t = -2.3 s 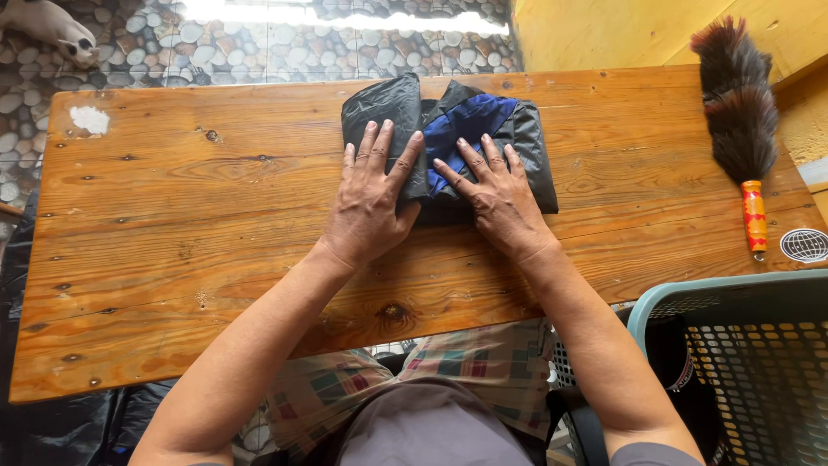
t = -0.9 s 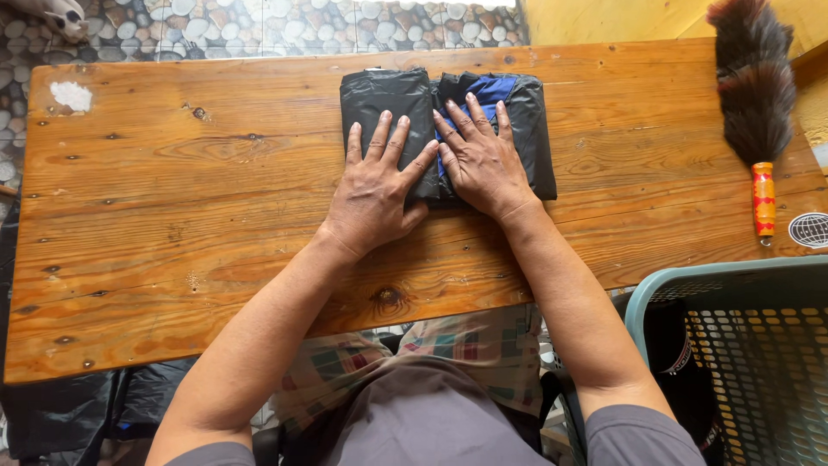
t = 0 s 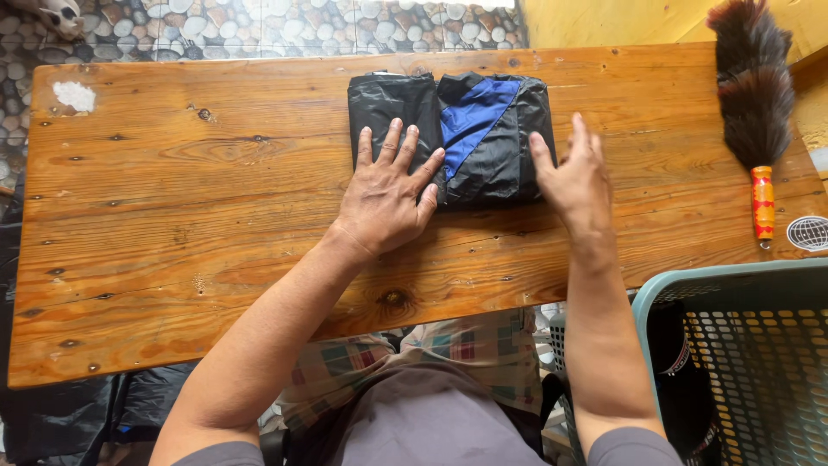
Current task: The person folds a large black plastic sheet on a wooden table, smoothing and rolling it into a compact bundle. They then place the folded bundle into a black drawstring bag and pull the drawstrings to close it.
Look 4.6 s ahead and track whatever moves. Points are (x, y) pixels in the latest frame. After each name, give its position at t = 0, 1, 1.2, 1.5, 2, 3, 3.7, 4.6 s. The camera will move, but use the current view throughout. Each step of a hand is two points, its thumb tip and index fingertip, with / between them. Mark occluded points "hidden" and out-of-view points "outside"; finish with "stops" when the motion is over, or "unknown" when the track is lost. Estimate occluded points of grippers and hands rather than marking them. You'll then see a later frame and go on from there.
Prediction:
folded black plastic sheet: (450, 138) (441, 110) (425, 116) (410, 123) (398, 128) (408, 196) (406, 213) (406, 197)
left hand: (440, 190)/(442, 155) (439, 196)/(434, 159) (425, 196)/(420, 137) (385, 138)/(384, 117) (386, 151)/(356, 104) (407, 174)/(405, 151) (367, 156)/(331, 185) (409, 170)/(365, 149)
right hand: (532, 141)/(572, 117) (446, 179)/(493, 119) (442, 189)/(462, 118) (439, 191)/(428, 132) (437, 209)/(407, 145) (436, 139)/(456, 81) (383, 142)/(408, 141) (408, 133)/(422, 133)

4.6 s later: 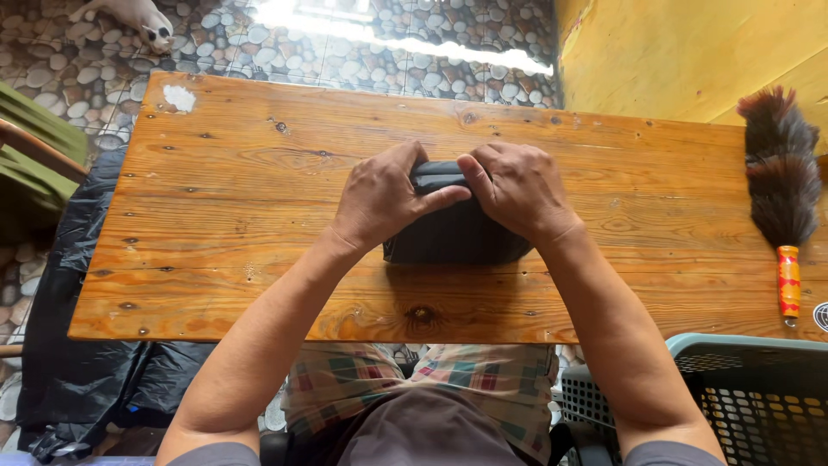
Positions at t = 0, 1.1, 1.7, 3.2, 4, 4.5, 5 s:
folded black plastic sheet: (453, 217) (444, 211) (445, 204) (432, 153) (441, 160) (447, 170) (434, 198)
left hand: (462, 192)/(423, 170) (470, 180)/(422, 146) (433, 158)/(368, 124) (377, 116)/(371, 133) (386, 124)/(383, 138) (408, 136)/(393, 144) (413, 136)/(402, 162)
right hand: (464, 161)/(473, 164) (427, 136)/(445, 169) (444, 128)/(460, 163) (485, 166)/(504, 150) (509, 160)/(499, 164) (507, 166)/(528, 142) (432, 150)/(443, 126)

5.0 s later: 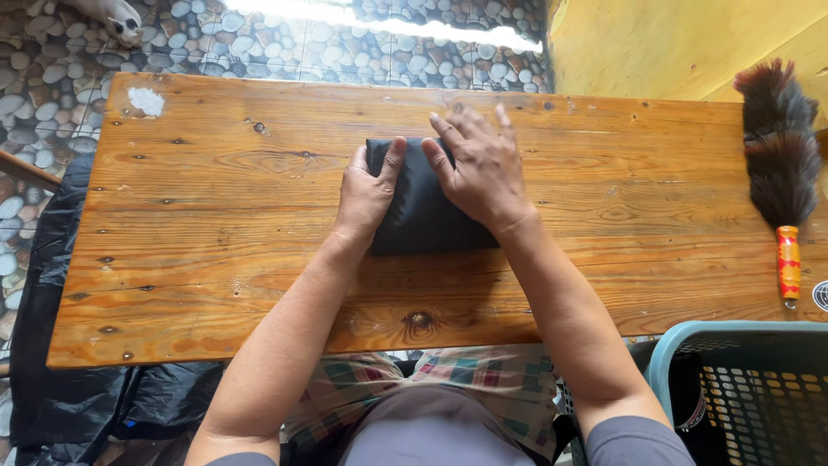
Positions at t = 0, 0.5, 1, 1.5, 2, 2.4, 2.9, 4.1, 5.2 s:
folded black plastic sheet: (427, 198) (420, 201) (421, 204) (432, 208) (430, 202) (424, 206) (426, 200) (427, 213) (322, 196)
left hand: (402, 135)/(392, 161) (389, 134)/(390, 158) (394, 139)/(379, 154) (440, 181)/(392, 142) (405, 163)/(351, 130) (393, 150)/(389, 156) (385, 144)/(382, 154) (417, 186)/(356, 149) (62, 458)/(56, 431)
right hand: (423, 148)/(433, 121) (421, 149)/(423, 145) (405, 132)/(428, 157) (399, 141)/(427, 161) (411, 139)/(439, 160) (416, 141)/(443, 159) (392, 132)/(403, 137) (373, 153)/(400, 161) (259, 141)/(301, 155)

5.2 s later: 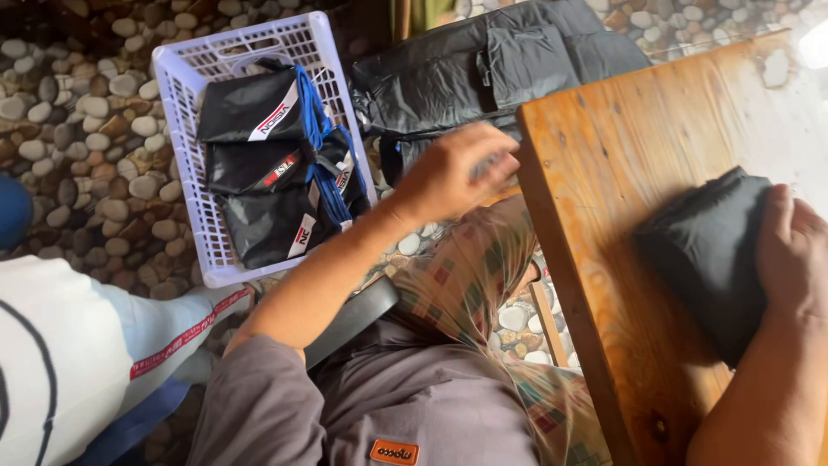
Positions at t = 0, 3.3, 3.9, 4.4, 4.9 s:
folded black plastic sheet: (718, 259) (740, 274) (787, 355) outside outside
black VISION bag with blue trim: (256, 107) (286, 159) (668, 185) (733, 311) (702, 292)
left hand: (510, 165)/(515, 145) (262, 116)/(259, 113) (769, 58)/(777, 27) (807, 255)/outside (816, 371)/(826, 344)
right hand: (786, 187)/(766, 227) (821, 208)/(795, 208) outside outside outside

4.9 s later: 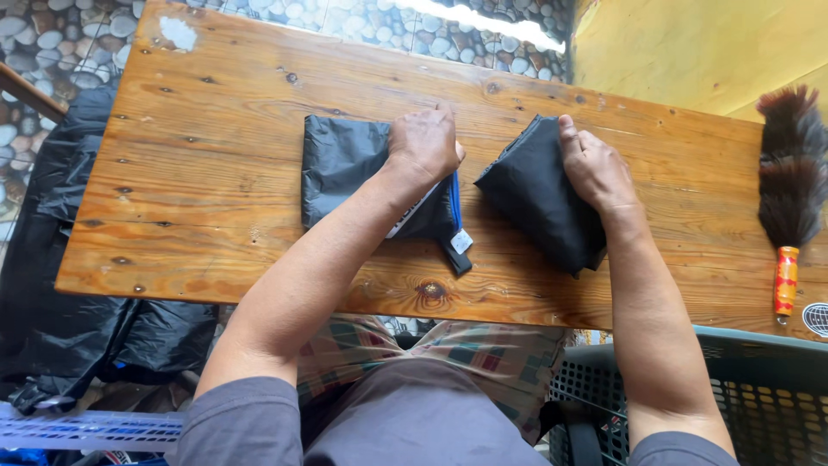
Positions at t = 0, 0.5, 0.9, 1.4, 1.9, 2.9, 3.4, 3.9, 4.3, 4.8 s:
folded black plastic sheet: (546, 194) (559, 182) (548, 182) (533, 162) (522, 165) (518, 177) (521, 182) (509, 179) (499, 177) (498, 170)
black VISION bag with blue trim: (375, 177) (379, 154) (389, 113) (389, 48) (376, 27) (385, 15) (395, 11) (410, 8) (432, 7) (458, 8)
left hand: (455, 142)/(439, 123) (459, 111)/(450, 106) (498, 90)/(485, 94) (503, 74)/(495, 78) (490, 74)/(494, 73) (501, 110)/(514, 82) (495, 136)/(509, 90) (497, 106)/(506, 86) (497, 97)/(497, 85) (477, 98)/(467, 69)
right hand: (563, 116)/(566, 149) (569, 162)/(580, 135) (546, 173)/(553, 135) (536, 149)/(549, 102) (513, 146)/(513, 103) (502, 137)/(510, 80) (504, 136)/(510, 78) (500, 128)/(514, 74) (495, 123)/(515, 82) (510, 119)/(534, 88)

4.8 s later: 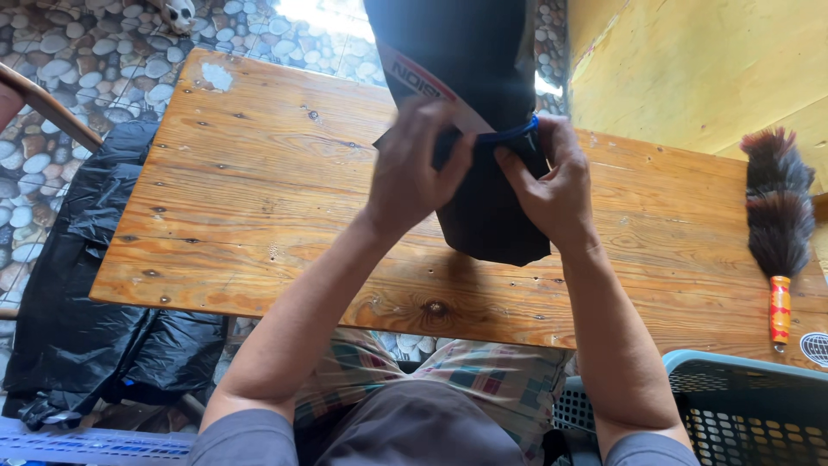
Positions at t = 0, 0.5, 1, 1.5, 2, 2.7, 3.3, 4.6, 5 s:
folded black plastic sheet: (492, 197) (520, 217) (512, 225) (509, 228) (512, 210) (487, 211) (477, 211) (516, 237) (513, 238)
black VISION bag with blue trim: (455, 62) (383, 108) (373, 135) (370, 136) (410, 85) (443, 83) (434, 86) (385, 167) (379, 171)
left hand: (471, 134)/(463, 111) (486, 191)/(493, 136) (480, 194)/(479, 154) (479, 197)/(484, 154) (474, 169)/(431, 106) (471, 170)/(440, 159) (458, 169)/(426, 160) (493, 212)/(480, 179) (480, 206)/(477, 183)
right hand: (501, 153)/(521, 126) (494, 194)/(505, 154) (485, 201)/(503, 164) (479, 190)/(487, 169) (514, 162)/(518, 139) (531, 155)/(553, 140) (488, 203)/(510, 170) (512, 230)/(505, 196) (507, 231)/(500, 195)

